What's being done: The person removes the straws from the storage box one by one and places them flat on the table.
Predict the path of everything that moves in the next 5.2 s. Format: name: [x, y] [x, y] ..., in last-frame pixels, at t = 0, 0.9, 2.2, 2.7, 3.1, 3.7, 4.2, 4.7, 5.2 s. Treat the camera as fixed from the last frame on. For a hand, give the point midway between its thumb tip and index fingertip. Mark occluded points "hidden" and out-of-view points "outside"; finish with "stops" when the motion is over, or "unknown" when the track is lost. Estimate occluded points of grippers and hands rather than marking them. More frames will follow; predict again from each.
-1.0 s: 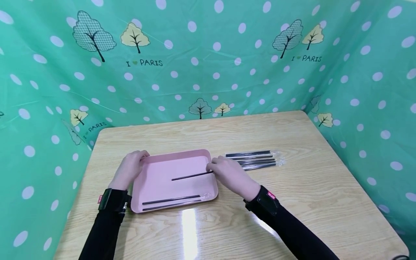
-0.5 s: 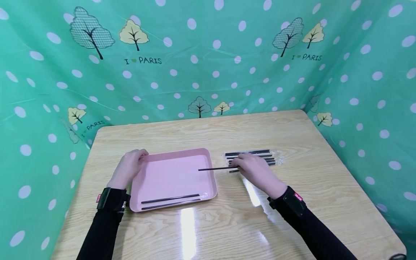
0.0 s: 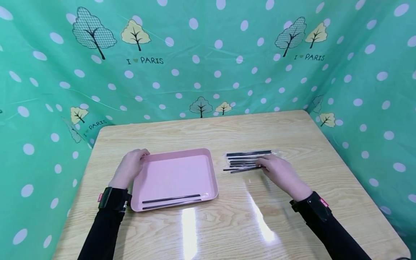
right hand: [261, 169] [265, 172] [262, 172] [262, 170] [254, 170] [228, 172] [197, 181] [179, 191] [178, 196]

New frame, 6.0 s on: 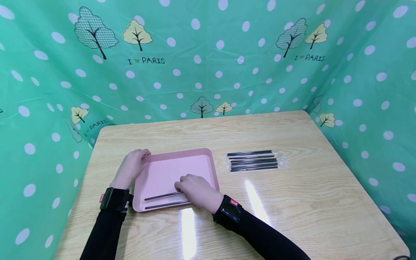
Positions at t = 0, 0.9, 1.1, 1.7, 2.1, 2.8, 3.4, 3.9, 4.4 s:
black wrapped straw: [172, 194] [187, 184] [197, 181] [231, 171] [247, 170] [254, 172] [255, 172] stops
right hand: [182, 191] [199, 182] [209, 180] [242, 172] [259, 172] [265, 171] [266, 172] [266, 172] [265, 168]

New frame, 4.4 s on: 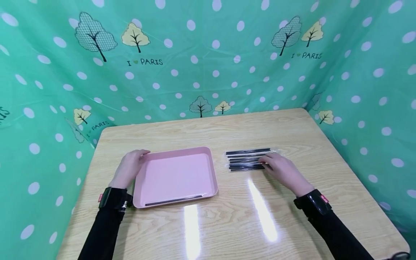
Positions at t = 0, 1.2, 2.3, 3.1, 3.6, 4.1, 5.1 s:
black wrapped straw: [174, 200] [174, 200] [173, 195] [176, 185] [203, 176] [245, 170] [254, 170]
right hand: [263, 165] [192, 184] [186, 192] [192, 182] [219, 177] [257, 172] [268, 171]

